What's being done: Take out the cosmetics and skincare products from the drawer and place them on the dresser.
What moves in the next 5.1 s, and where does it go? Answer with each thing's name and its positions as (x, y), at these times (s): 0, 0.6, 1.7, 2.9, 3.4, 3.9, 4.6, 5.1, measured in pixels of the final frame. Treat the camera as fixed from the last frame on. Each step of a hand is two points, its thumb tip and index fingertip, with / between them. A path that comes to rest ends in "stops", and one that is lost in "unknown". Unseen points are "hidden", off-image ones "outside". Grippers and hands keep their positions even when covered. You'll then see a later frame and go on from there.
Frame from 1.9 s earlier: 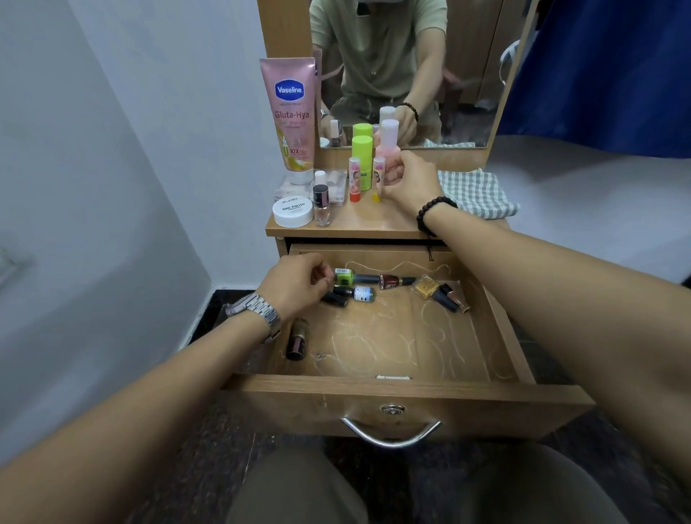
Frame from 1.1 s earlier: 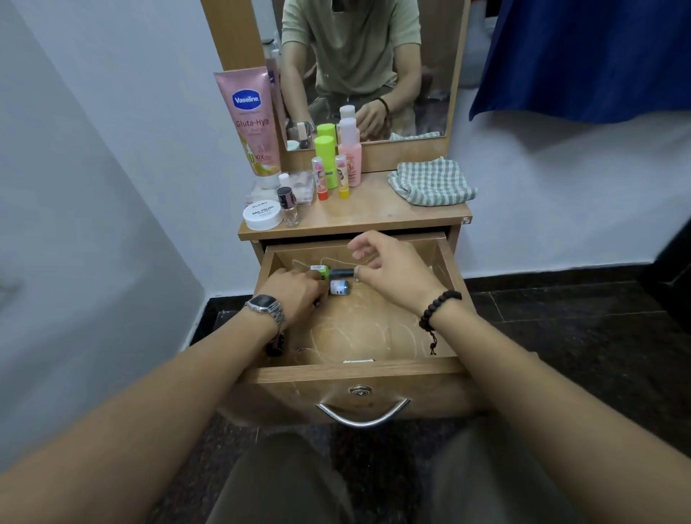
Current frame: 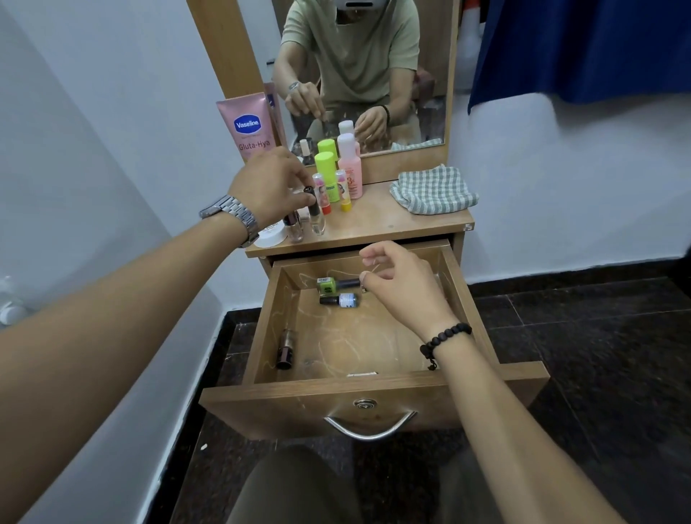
small nail polish with blue-white label: (341, 300) (341, 300) (345, 311) (352, 242) (331, 211) (324, 208) stops
clear nail polish with wide dark cap: (286, 349) (286, 349) (286, 349) (286, 349) (286, 349) (286, 349) (287, 352) (308, 318)
left hand: (316, 194)/(309, 185) (308, 195)/(300, 189) (344, 325)/(349, 306) (317, 310)/(316, 307) (301, 314)/(310, 304) (298, 323)/(306, 313) (291, 370)/(309, 324) (313, 331)/(322, 282)
right hand: (365, 271)/(360, 252) (364, 272)/(360, 255) (379, 282)/(375, 266) (349, 236)/(352, 231) (332, 200)/(330, 194) (323, 196)/(322, 188) (344, 199)/(340, 195) (352, 278)/(350, 273)

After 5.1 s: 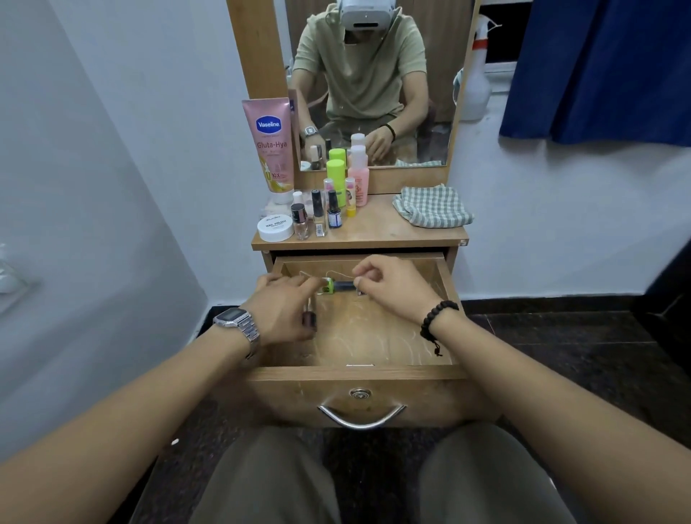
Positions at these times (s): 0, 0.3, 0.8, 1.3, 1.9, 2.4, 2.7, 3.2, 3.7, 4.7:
clear nail polish with wide dark cap: (309, 313) (341, 281) (383, 213) (357, 214) (343, 217) stops
left hand: (312, 326)/(325, 280) (349, 303)/(352, 243) (346, 298)/(340, 259) (340, 310)/(339, 288) (339, 312)/(338, 291) (341, 327)/(342, 324) (364, 340)/(359, 367) (356, 367)/(358, 369) (361, 366)/(371, 366) (341, 280)/(338, 276)
right hand: (356, 278)/(354, 274) (333, 289)/(331, 275) (371, 223)/(378, 223) (351, 217)/(353, 211) (342, 230)/(345, 223) (381, 201)/(386, 202) (409, 292)/(418, 296) (422, 291)/(413, 277) (408, 294)/(398, 277) (369, 253)/(372, 246)

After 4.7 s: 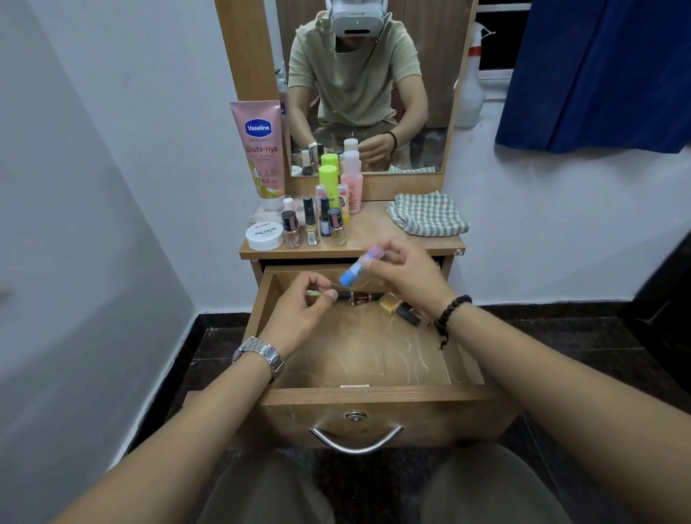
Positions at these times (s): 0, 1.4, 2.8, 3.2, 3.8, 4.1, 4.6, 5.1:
pink lip balm with blue base: (361, 266) (360, 205) stops
green nail polish with black cap: (329, 294) hidden (347, 291) (367, 212) (354, 219) stops
dark red nail polish with black cap: (364, 297) (364, 297) (353, 314) (352, 314) (350, 314) (350, 313) (348, 301) (389, 235)
left hand: (334, 292)/(331, 288) (341, 310)/(340, 302) (352, 297)/(352, 288) (375, 204)/(371, 190) (363, 208)/(355, 198) (363, 210)/(352, 198) (362, 186)/(353, 182) (345, 297)/(342, 300)
right hand: (364, 263)/(367, 256) (358, 200)/(371, 172) (360, 297)/(356, 297) (371, 300)/(359, 300) (367, 298)/(359, 299) (367, 298)/(359, 298) (356, 300)/(351, 289) (387, 231)/(388, 227)

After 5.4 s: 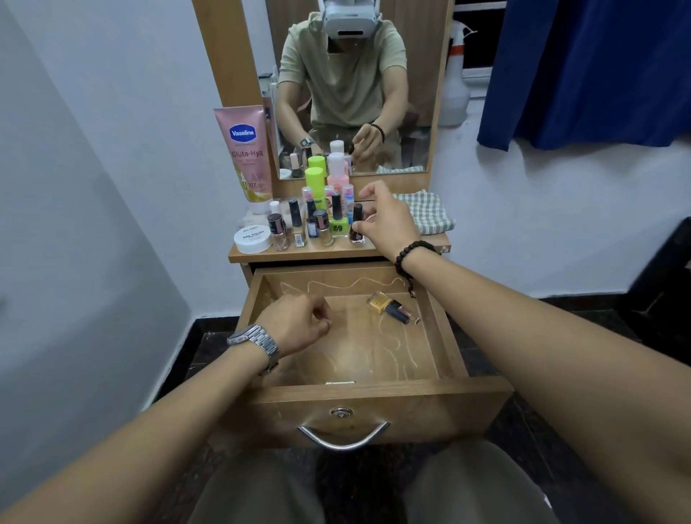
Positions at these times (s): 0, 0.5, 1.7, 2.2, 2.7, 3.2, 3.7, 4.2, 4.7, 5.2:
yellow nail polish with black cap: (385, 305) (385, 305) (384, 317) (383, 327) (375, 275) (375, 202) (363, 215) (361, 219) stops
clear-capped lipstick with black base: (405, 312) (405, 312) hidden (410, 321) (398, 244) (421, 231) (410, 229) (405, 223) (380, 199) (367, 203)
left hand: (328, 320)/(329, 320) (324, 324)/(326, 322) (376, 315)/(381, 291) (383, 320)/(384, 310) (379, 294)/(377, 273) (385, 202)/(371, 192) (368, 210)/(364, 200) (371, 212)/(365, 195) (367, 193)/(356, 194) (336, 275)/(329, 278)
right hand: (356, 224)/(362, 199) (346, 229)/(353, 201) (400, 307)/(397, 297) (396, 298)/(398, 301) (415, 247)/(403, 243) (418, 231)/(408, 230) (406, 231)/(402, 229) (402, 224)/(400, 220) (380, 201)/(379, 200) (370, 207)/(371, 209)

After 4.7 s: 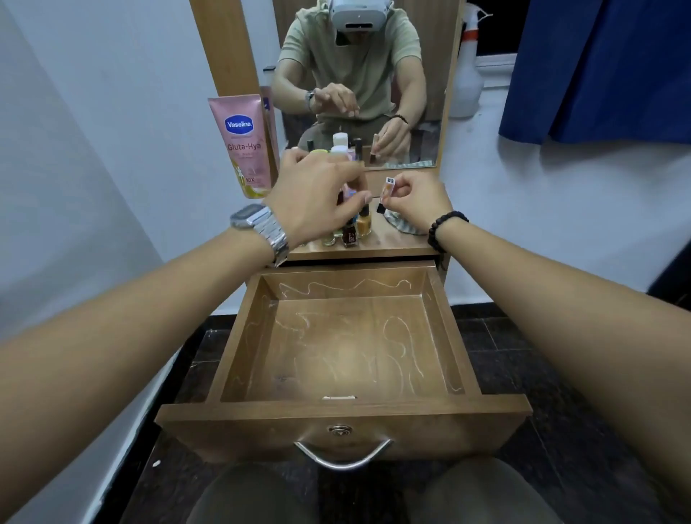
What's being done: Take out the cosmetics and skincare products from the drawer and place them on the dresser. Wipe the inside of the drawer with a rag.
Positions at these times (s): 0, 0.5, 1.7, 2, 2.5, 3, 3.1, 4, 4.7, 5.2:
green and white checkered rag: (403, 223) (403, 223) (418, 212) (440, 240) (393, 313) (388, 311) (376, 315) (373, 364) (327, 336) (337, 351)
left hand: (371, 190)/(360, 190) (337, 279)/(329, 281) (386, 294)/(383, 291) (403, 277)/(406, 247) (388, 292)/(385, 290) (346, 332)/(350, 321) (342, 330)/(346, 320) (341, 335)/(340, 333) (246, 347)/(249, 326) (252, 353)/(250, 325)
right hand: (385, 198)/(384, 197) (375, 205)/(376, 206) (446, 217)/(444, 213) (471, 216)/(464, 214) (368, 299)/(380, 247) (386, 292)/(379, 269) (369, 308)/(363, 280) (365, 372)/(352, 347) (334, 330)/(324, 309) (365, 354)/(329, 337)

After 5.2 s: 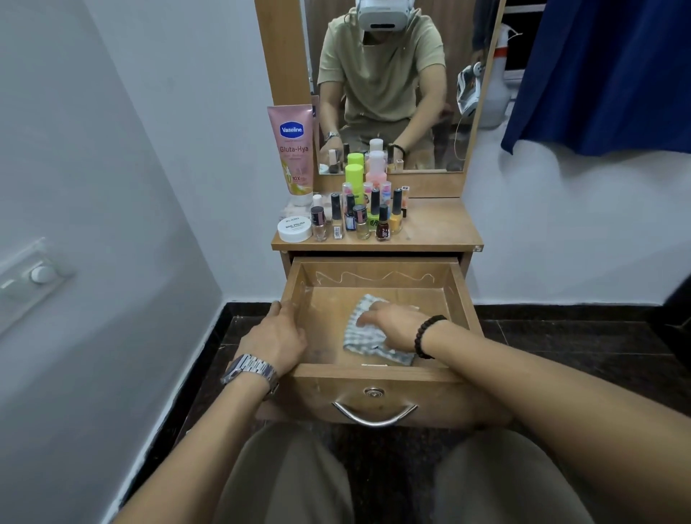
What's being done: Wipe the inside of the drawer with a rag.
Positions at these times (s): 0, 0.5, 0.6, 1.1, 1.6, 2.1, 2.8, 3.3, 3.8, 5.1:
green and white checkered rag: (369, 331) (325, 310) (325, 324) (337, 315) (324, 353) (333, 310) (319, 303) (327, 311) (359, 300) (342, 357)
right hand: (392, 336)/(359, 320) (336, 320)/(307, 312) (340, 332)/(311, 332) (325, 338)/(324, 307) (341, 353)/(319, 349) (339, 320)/(325, 306) (330, 313)/(312, 293) (328, 329)/(308, 303) (363, 310)/(352, 295) (322, 357)/(319, 348)

